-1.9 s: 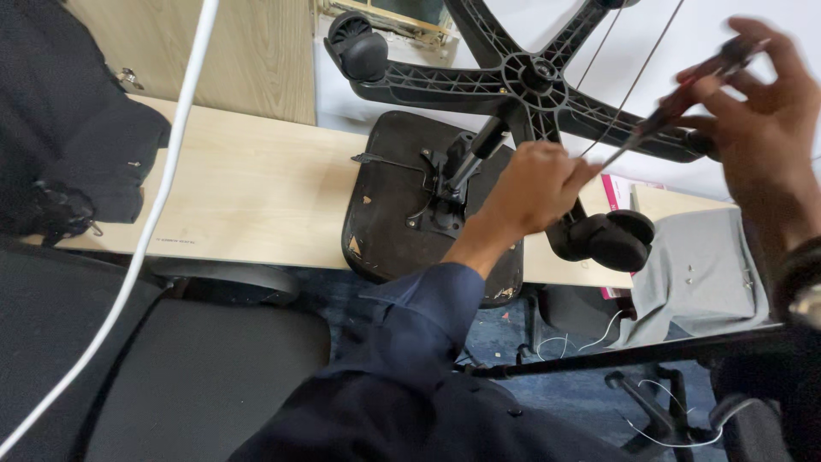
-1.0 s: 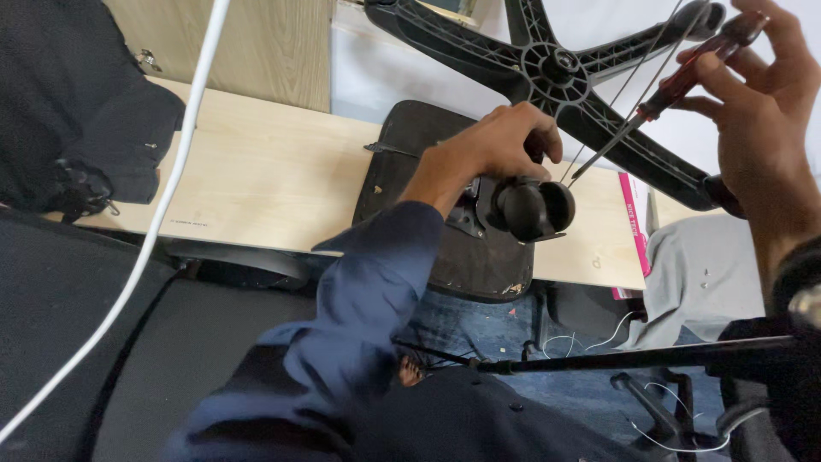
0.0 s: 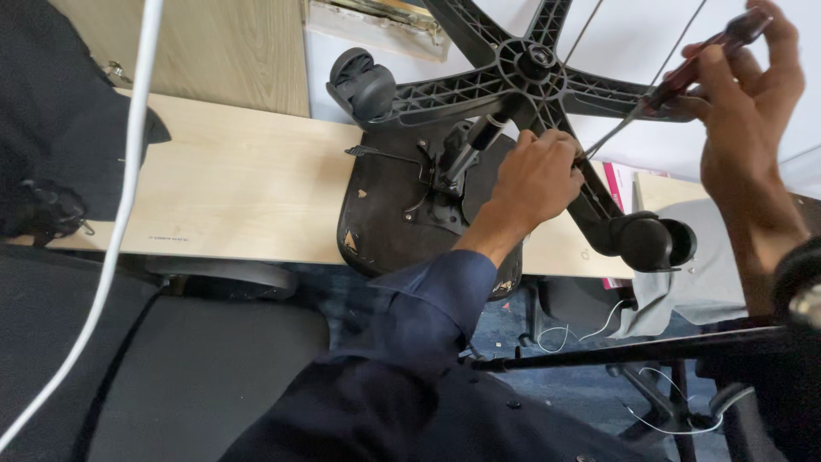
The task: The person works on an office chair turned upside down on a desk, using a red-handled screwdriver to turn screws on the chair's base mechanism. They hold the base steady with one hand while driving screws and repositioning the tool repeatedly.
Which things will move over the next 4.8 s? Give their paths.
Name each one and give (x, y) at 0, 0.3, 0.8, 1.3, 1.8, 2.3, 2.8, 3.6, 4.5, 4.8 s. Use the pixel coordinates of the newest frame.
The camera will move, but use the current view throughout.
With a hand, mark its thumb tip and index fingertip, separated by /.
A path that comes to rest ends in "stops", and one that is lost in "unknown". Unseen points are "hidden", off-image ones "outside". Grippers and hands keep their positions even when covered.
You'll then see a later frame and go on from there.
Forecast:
red-handled screwdriver: (665, 92) (648, 104) (639, 102) (644, 104) (637, 96) (638, 88) (640, 89) (651, 76) (643, 87) (638, 106)
left hand: (578, 175)/(575, 154) (620, 160)/(603, 110) (655, 126)/(615, 90) (641, 121)/(617, 101) (628, 114)/(617, 108) (622, 109)/(618, 103) (624, 113)/(620, 111) (632, 97)/(629, 92) (620, 108)/(618, 106) (626, 131)/(613, 113)
right hand: (711, 62)/(742, 12) (657, 83)/(666, 52) (650, 73)/(653, 48) (647, 79)/(651, 57) (654, 76)/(651, 53) (667, 80)/(659, 48) (674, 81)/(664, 47) (684, 61)/(673, 29) (677, 82)/(670, 45) (644, 88)/(644, 70)

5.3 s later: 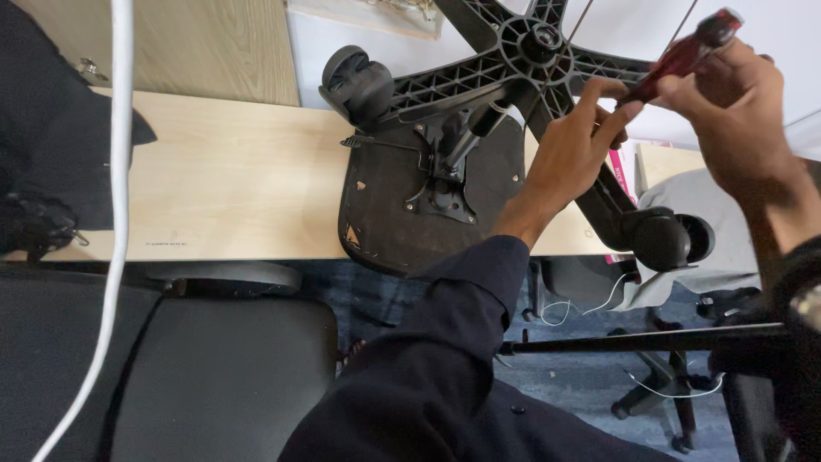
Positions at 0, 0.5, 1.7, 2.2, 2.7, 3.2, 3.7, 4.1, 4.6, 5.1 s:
red-handled screwdriver: (649, 87) (647, 87) (648, 76) (647, 77) (647, 78) (650, 82) (651, 83) (651, 80) (655, 75) (647, 63)
left hand: (635, 111)/(623, 97) (629, 94)/(629, 94) (633, 96)/(631, 84) (629, 90)/(633, 86) (649, 102)/(629, 82) (650, 107)/(622, 89) (643, 104)/(630, 91) (644, 101)/(628, 86) (643, 100)/(631, 85) (632, 88)/(630, 78)
right hand: (663, 81)/(665, 60) (693, 77)/(682, 44) (682, 74)/(675, 35) (679, 71)/(678, 29) (665, 66)/(663, 36) (655, 64)/(656, 41) (661, 62)/(657, 37) (663, 60)/(659, 36) (677, 55)/(669, 35) (682, 58)/(673, 22)

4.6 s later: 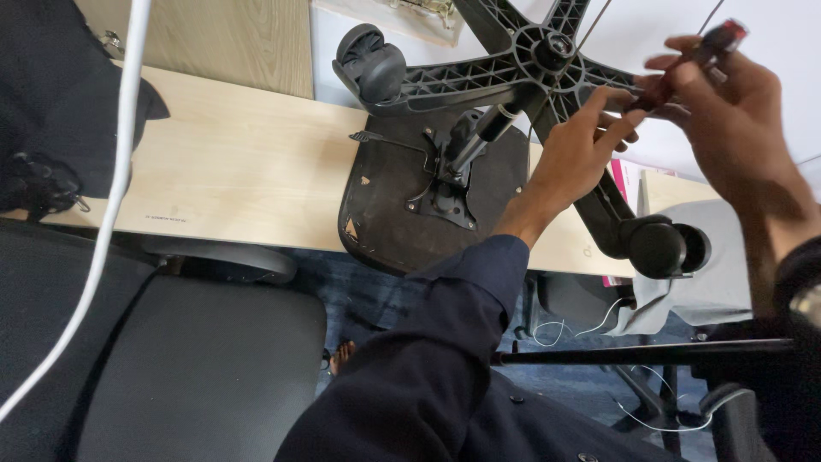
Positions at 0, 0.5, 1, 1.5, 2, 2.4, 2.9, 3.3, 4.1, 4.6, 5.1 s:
red-handled screwdriver: (654, 96) (647, 83) (642, 83) (651, 83) (628, 84) (633, 72) (627, 79) (637, 83) (645, 92) (654, 88) (647, 84)
left hand: (641, 120)/(632, 106) (631, 108)/(631, 99) (625, 98)/(632, 97) (640, 106)/(634, 94) (646, 115)/(621, 87) (621, 92)/(613, 82) (635, 99)/(612, 85) (640, 106)/(618, 88) (640, 120)/(610, 98) (650, 117)/(624, 95) (642, 103)/(628, 92)
right hand: (677, 76)/(670, 56) (681, 78)/(674, 43) (665, 77)/(661, 39) (671, 84)/(671, 50) (656, 67)/(655, 29) (666, 53)/(653, 14) (644, 50)/(646, 27) (642, 60)/(640, 38) (641, 79)/(649, 49) (654, 76)/(657, 46) (669, 72)/(663, 35)

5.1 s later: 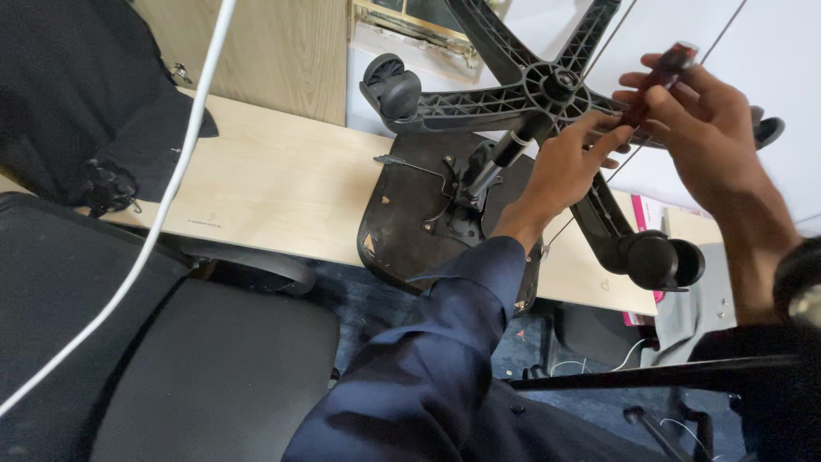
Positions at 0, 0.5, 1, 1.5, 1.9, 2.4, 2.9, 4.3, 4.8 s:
left hand: (632, 131)/(623, 123) (629, 128)/(625, 121) (637, 132)/(621, 120) (652, 144)/(619, 121) (644, 138)/(623, 126) (635, 130)/(619, 121) (647, 140)/(611, 114) (652, 151)/(624, 118) (649, 138)/(626, 121)
right hand: (649, 99)/(645, 67) (664, 104)/(659, 69) (658, 103)/(655, 69) (651, 95)/(653, 69) (660, 103)/(656, 71) (661, 101)/(660, 69) (660, 103)/(658, 69) (653, 101)/(658, 83) (649, 102)/(660, 78)

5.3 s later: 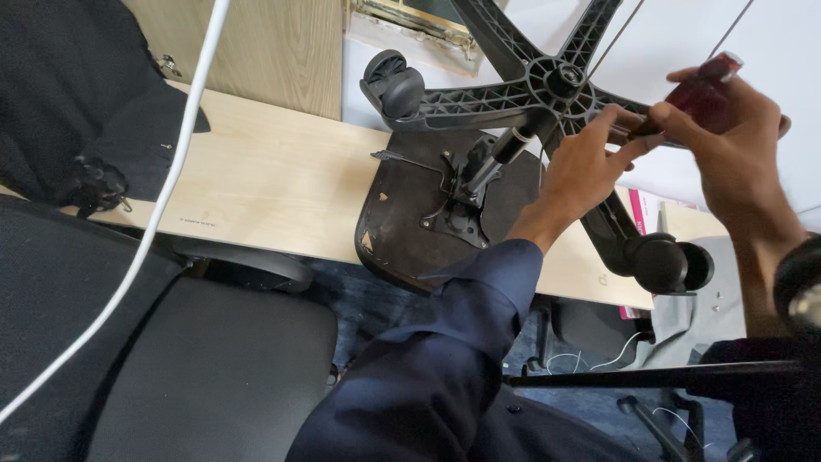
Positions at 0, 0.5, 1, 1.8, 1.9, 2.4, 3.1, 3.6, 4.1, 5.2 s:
red-handled screwdriver: (657, 121) (644, 111) (648, 109) (666, 119) (663, 123) (671, 152) (686, 123) (647, 101) (656, 101) (656, 112)
black five-arm office chair base with casters: (559, 86) (559, 86) (559, 86) (559, 86) (559, 86) (564, 92) (585, 90) stops
left hand: (660, 142)/(639, 125) (641, 131)/(632, 123) (637, 127)/(632, 126) (651, 142)/(643, 139) (656, 141)/(637, 125) (599, 203)/(568, 187) (614, 159)/(603, 110) (636, 115)/(628, 110) (641, 123)/(621, 127) (645, 134)/(619, 122)
right hand: (667, 108)/(672, 79) (675, 95)/(668, 67) (674, 101)/(670, 67) (695, 103)/(694, 68) (694, 113)/(698, 75) (699, 119)/(682, 132) (739, 90)/(738, 74) (696, 87)/(680, 56) (696, 98)/(677, 63) (678, 95)/(668, 70)

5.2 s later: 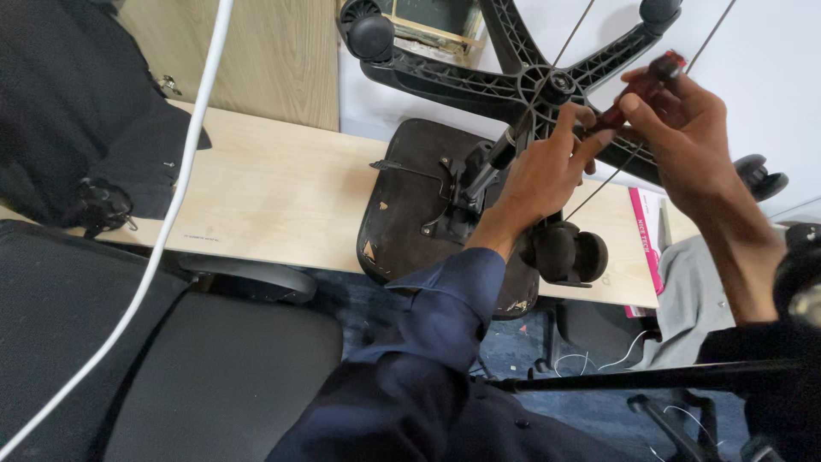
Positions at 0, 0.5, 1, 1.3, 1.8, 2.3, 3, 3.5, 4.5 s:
red-handled screwdriver: (616, 115) (619, 108) (622, 115) (619, 121) (619, 125) (624, 118) (624, 129) (628, 127) (635, 122)
left hand: (607, 134)/(589, 124) (611, 128)/(599, 121) (614, 135)/(601, 129) (632, 146)/(599, 117) (626, 140)/(597, 127) (621, 133)/(607, 126) (635, 144)/(606, 125) (626, 142)/(608, 129) (619, 132)/(608, 139)
right hand: (629, 101)/(622, 80) (643, 94)/(635, 71) (655, 101)/(643, 79) (646, 103)/(641, 78) (623, 108)/(625, 84) (638, 104)/(634, 87) (631, 112)/(632, 94) (643, 104)/(636, 92) (668, 110)/(649, 85)

